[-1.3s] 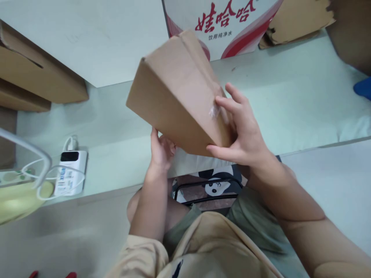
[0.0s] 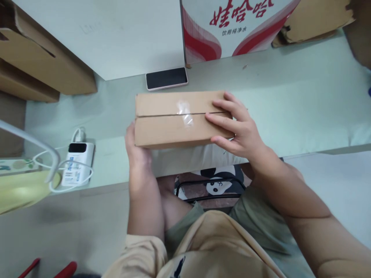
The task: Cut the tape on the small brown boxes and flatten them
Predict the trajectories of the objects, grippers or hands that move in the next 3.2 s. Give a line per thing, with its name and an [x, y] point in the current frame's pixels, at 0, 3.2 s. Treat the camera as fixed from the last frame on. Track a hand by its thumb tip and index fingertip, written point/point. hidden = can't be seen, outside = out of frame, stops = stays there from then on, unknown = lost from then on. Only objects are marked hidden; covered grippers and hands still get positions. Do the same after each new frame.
small brown cardboard box: [183, 120] [207, 123]
right hand: [210, 141]/[203, 118] [237, 131]/[229, 131]

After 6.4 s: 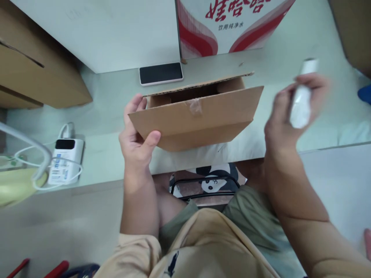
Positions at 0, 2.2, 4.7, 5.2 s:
small brown cardboard box: [196, 116] [186, 112] [211, 169] [201, 140]
white utility knife: [303, 94] [249, 112] stops
left hand: [158, 142]/[151, 115] [117, 116]/[118, 118] unknown
right hand: [229, 115]/[233, 100] [247, 110]/[235, 116] [251, 110]/[243, 117] unknown

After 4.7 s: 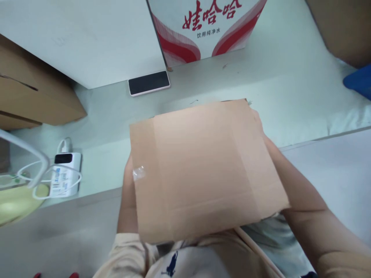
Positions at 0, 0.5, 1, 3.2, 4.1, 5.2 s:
small brown cardboard box: [206, 170] [190, 140] [170, 100] [278, 18] stops
small brown cardboard box: [39, 91] [39, 91] [39, 91] [39, 91] hidden [166, 124]

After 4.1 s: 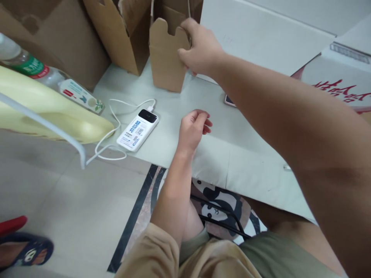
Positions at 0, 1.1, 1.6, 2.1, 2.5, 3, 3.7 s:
small brown cardboard box: hidden [298, 149] [299, 156] [292, 156] [284, 156] [293, 126] [305, 142]
left hand: [206, 113]/[209, 119] [268, 117]/[255, 122] [282, 131]/[264, 113] [280, 130]/[271, 124] [264, 125]/[261, 120] [237, 109]/[235, 108] [268, 152]/[258, 159]

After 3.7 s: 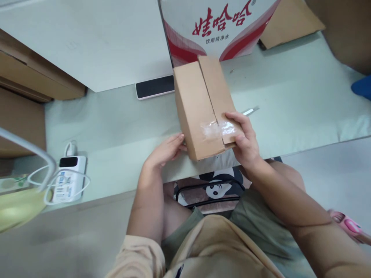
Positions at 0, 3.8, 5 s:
small brown cardboard box: [204, 107] [199, 109] [196, 103]
white utility knife: [248, 113] [293, 125] [247, 104]
left hand: [188, 133]/[189, 141] [189, 147]/[197, 125] [167, 135]/[170, 119]
right hand: [235, 138]/[225, 115] [250, 141]/[250, 135] [230, 137]/[228, 110]

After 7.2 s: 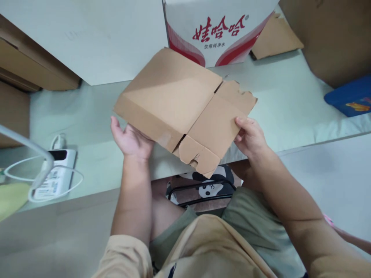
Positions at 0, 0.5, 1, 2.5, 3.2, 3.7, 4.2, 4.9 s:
small brown cardboard box: [184, 110] [328, 69] [276, 39] stops
small brown cardboard box: [39, 59] [39, 59] [39, 59] outside [178, 127] [187, 127] [187, 128] [171, 126]
left hand: [111, 113]/[141, 112] [119, 113]/[145, 114] [118, 111]/[144, 115] [33, 160]/[46, 156] [111, 115]/[138, 109] [148, 109]/[148, 99] [152, 110]/[156, 103] [123, 107]/[126, 105]
right hand: [235, 118]/[235, 127] [360, 112]/outside unknown

